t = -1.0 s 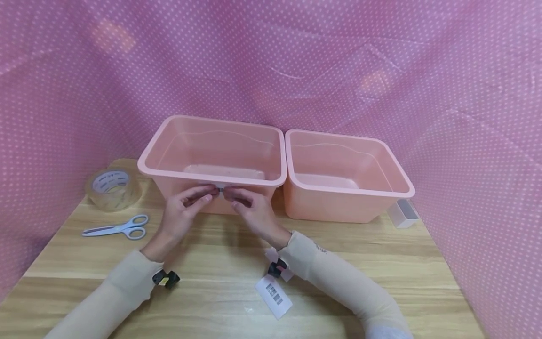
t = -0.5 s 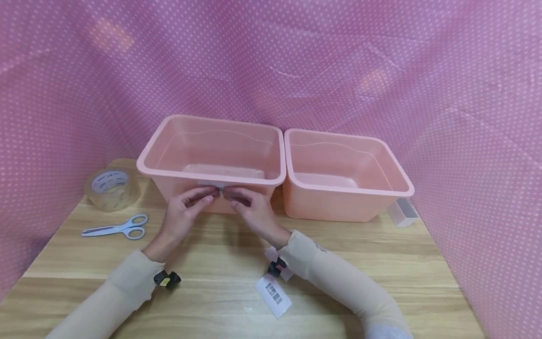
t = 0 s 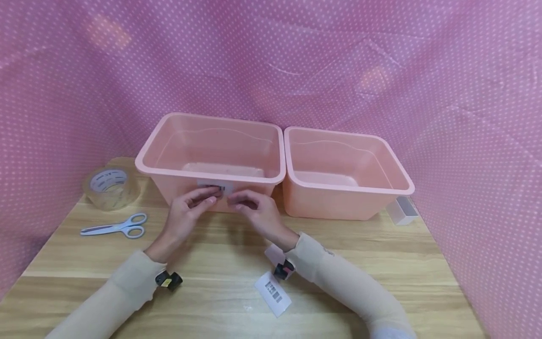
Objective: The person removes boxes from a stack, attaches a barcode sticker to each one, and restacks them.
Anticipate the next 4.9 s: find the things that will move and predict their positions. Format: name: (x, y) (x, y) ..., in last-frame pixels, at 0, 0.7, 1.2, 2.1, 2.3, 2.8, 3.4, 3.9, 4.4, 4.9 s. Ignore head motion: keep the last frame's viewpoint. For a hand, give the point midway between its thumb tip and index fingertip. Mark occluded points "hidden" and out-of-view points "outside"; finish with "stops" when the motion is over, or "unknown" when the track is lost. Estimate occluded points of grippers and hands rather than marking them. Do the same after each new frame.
white barcode sticker: (273, 293) (273, 293) (274, 294) (271, 252) (271, 245) (273, 240) (266, 229) stops
left hand: (214, 194) (237, 218) (252, 233) (259, 233) (263, 232) (269, 232) (261, 223) (266, 227) stops
right hand: (228, 203) (246, 252) (257, 285) (271, 235) (273, 228) (274, 224) (278, 225) stops

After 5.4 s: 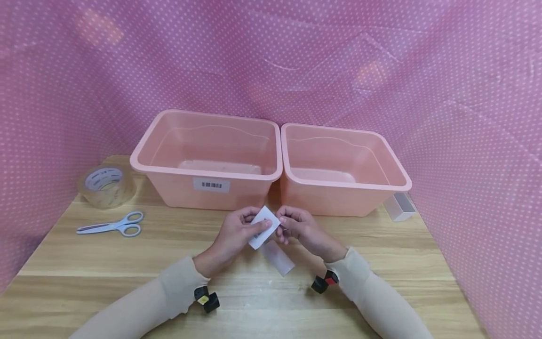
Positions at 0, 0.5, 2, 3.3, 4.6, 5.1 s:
white barcode sticker: (263, 228) (272, 224) (271, 217) (267, 210) (264, 206) (265, 205)
sticker backing paper: hidden hidden (276, 209) (279, 214) (288, 206) (293, 204)
left hand: (266, 217) (267, 220) (263, 218) (254, 210) (248, 206) (247, 206)
right hand: (274, 222) (270, 223) (273, 219) (283, 214) (299, 206) (305, 204)

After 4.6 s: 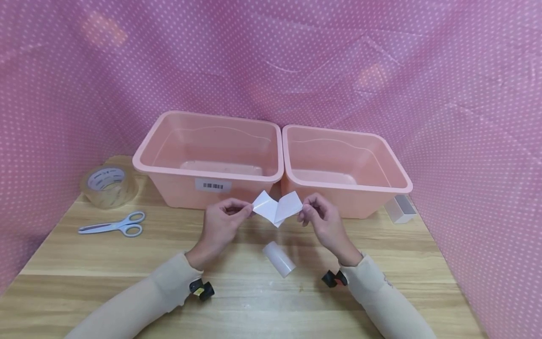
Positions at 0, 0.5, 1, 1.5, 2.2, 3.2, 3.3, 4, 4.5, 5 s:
white barcode sticker: (265, 207) (266, 206) (266, 206) (264, 210) (265, 211) (267, 212) (267, 211) (284, 234) (284, 234) (285, 228)
sticker backing paper: (289, 207) (294, 205) (299, 203) (294, 215) (276, 266) (265, 289) stops
left hand: (249, 207) (248, 207) (247, 206) (247, 206) (247, 206) (249, 207) (249, 207) (265, 230) (267, 234) (265, 230)
right hand: (299, 207) (306, 205) (313, 202) (303, 215) (277, 257) (270, 254) (272, 249) (280, 234) (287, 227) (292, 221)

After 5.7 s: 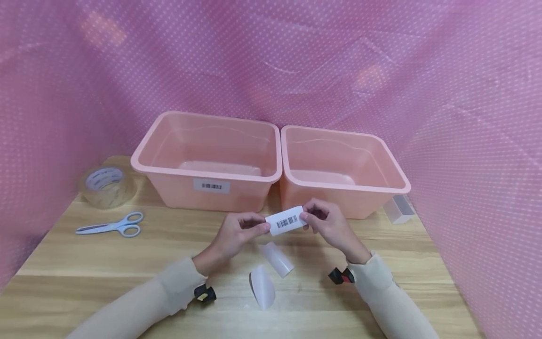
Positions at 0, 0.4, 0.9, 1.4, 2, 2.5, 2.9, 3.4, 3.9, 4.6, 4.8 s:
white barcode sticker: (286, 221) (290, 212) (308, 204) (323, 205) (340, 200) stops
left hand: (266, 224) (272, 214) (290, 204) (304, 206) (323, 208) (325, 210) (331, 213) stops
right hand: (297, 216) (302, 213) (319, 206) (334, 205) (351, 201) (355, 199) (354, 198) (354, 198) (355, 199) (345, 198) (344, 199)

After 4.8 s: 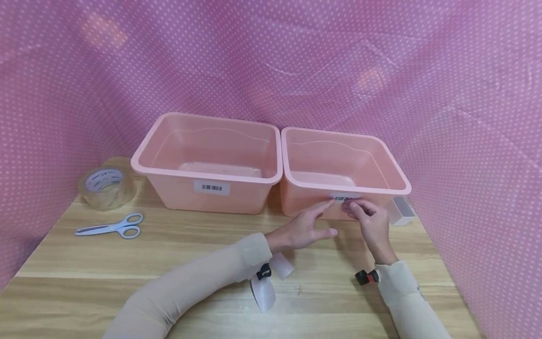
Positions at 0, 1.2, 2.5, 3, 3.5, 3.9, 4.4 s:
left hand: (332, 214) (332, 208) (337, 207) (322, 212) (301, 209) (271, 192) (193, 151)
right hand: (345, 201) (350, 200) (347, 200) (342, 203) (338, 204) (344, 203) (375, 183)

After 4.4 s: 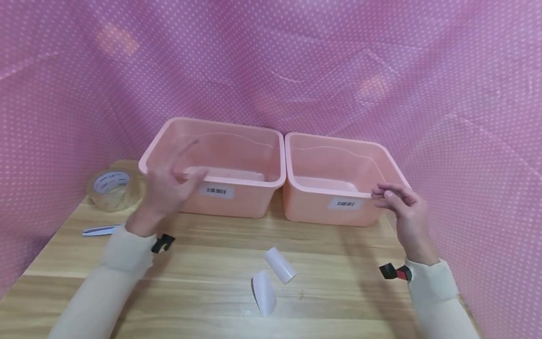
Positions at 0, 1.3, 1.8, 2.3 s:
left hand: (199, 154) (136, 152) (143, 155) unknown
right hand: (377, 188) (398, 179) unknown

